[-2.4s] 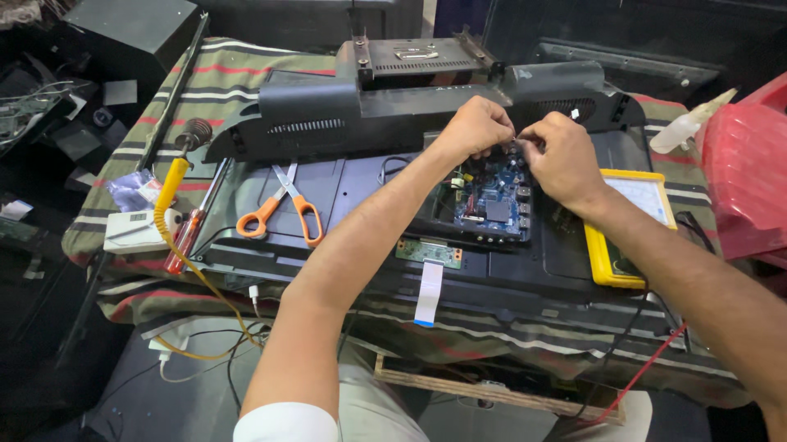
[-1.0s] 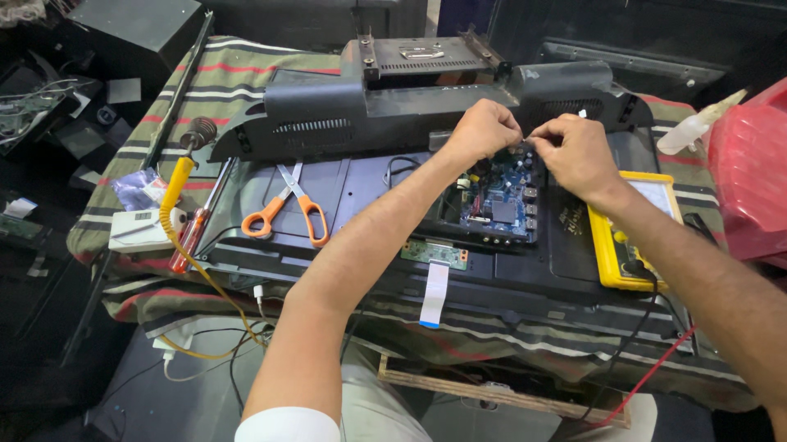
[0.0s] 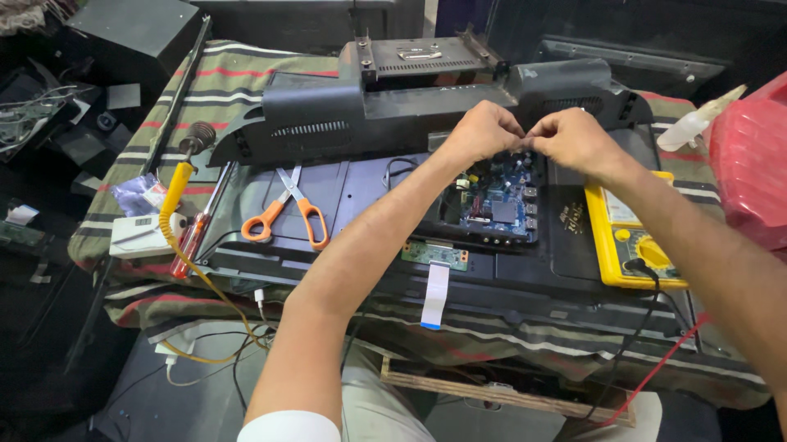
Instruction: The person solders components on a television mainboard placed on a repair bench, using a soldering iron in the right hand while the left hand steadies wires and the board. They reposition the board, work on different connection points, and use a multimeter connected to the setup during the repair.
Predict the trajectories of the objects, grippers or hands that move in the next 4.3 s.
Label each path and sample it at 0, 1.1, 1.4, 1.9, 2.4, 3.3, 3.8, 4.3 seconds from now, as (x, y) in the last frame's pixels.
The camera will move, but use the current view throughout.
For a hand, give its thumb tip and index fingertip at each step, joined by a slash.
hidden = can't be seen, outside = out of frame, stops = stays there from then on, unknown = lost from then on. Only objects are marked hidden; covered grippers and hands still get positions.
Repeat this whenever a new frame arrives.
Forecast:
right hand: (533, 144)/(531, 141) (538, 133)/(536, 130) (553, 152)/(533, 137) (547, 152)/(537, 144) (538, 137)/(536, 131) (533, 146)/(532, 138) (534, 142)/(533, 143) (540, 137)/(541, 129)

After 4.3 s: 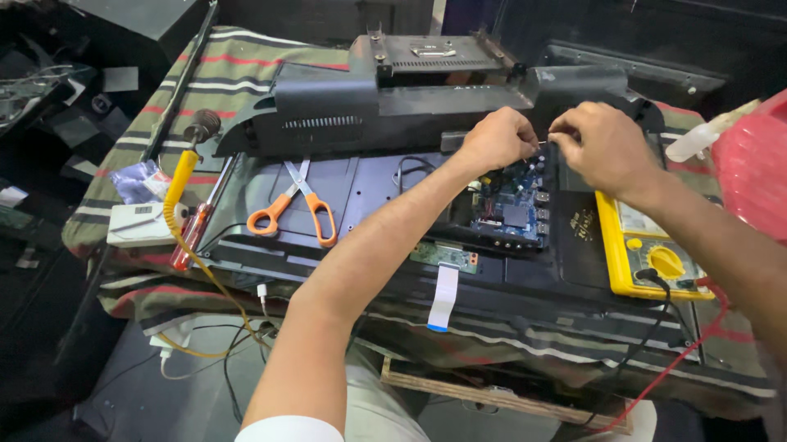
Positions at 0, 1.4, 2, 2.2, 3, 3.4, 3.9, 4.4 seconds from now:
right hand: (555, 143)/(556, 135) (559, 158)/(550, 144) (550, 158)/(554, 150) (545, 149)/(550, 145) (565, 160)/(547, 147) (553, 152)/(554, 149) (553, 153)/(549, 142) (554, 152)/(546, 142)

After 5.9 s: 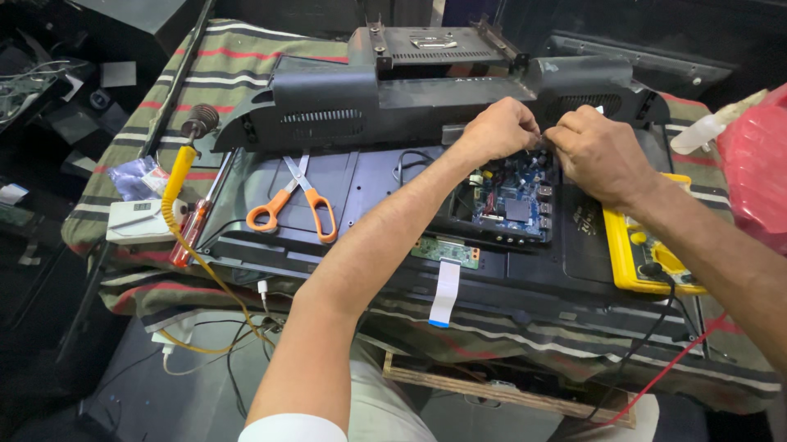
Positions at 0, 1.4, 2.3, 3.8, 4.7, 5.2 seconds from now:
thin wire with white connector: (542, 136) (539, 133) (537, 136) (537, 136) (567, 133) (557, 137)
left hand: (536, 145)/(533, 136) (533, 142)/(533, 136) (528, 144)/(528, 138) (532, 147)/(525, 140) (525, 122)/(531, 118) (523, 146)/(530, 142)
right hand: (559, 148)/(550, 137) (557, 150)/(549, 136) (556, 154)/(551, 144) (542, 143)/(540, 139) (577, 149)/(576, 143) (563, 151)/(558, 143)

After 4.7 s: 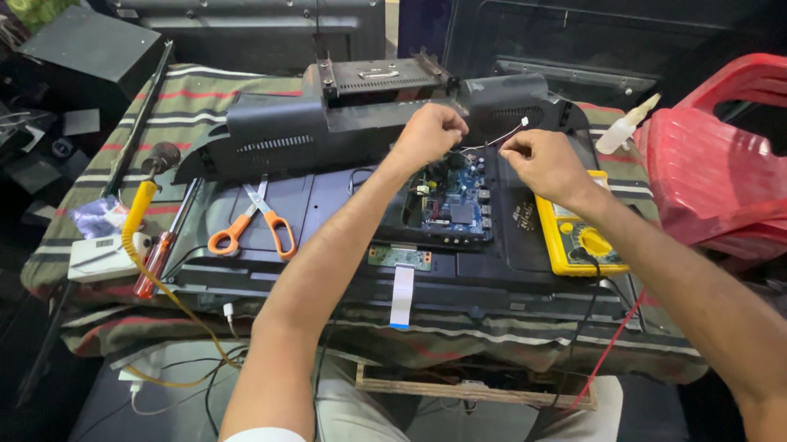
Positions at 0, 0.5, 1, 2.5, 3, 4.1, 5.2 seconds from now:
thin wire with white connector: (497, 140) (487, 144) (485, 146) (475, 149) (474, 148) (472, 149) (479, 146)
left hand: (460, 134)/(465, 130) (459, 154)/(465, 150) (463, 160)/(467, 153) (463, 153)/(463, 148) (463, 155)/(462, 148) (464, 154)/(462, 146) (466, 146)/(464, 142)
right hand: (504, 153)/(504, 148) (493, 156)/(490, 149) (486, 157)/(481, 147) (472, 162)/(477, 154) (471, 162)/(475, 155) (476, 151)/(474, 144) (485, 152)/(485, 148)

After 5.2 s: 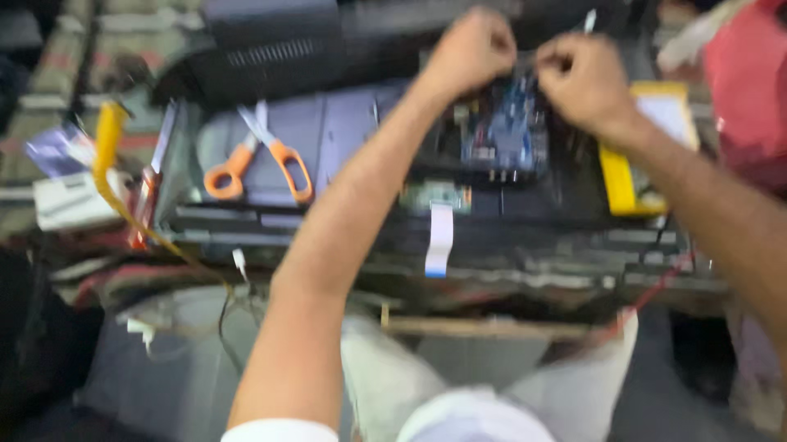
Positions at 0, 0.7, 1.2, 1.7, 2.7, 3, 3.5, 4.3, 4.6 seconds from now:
thin wire with white connector: (531, 55) (538, 58) (550, 47) (551, 42) (534, 53) (531, 56) stops
right hand: (541, 64)/(539, 58) (528, 74)/(533, 68) (541, 67)/(542, 65) (540, 72)/(538, 57) (544, 58)/(542, 42) (538, 62)/(538, 49) (534, 65)/(538, 54) stops

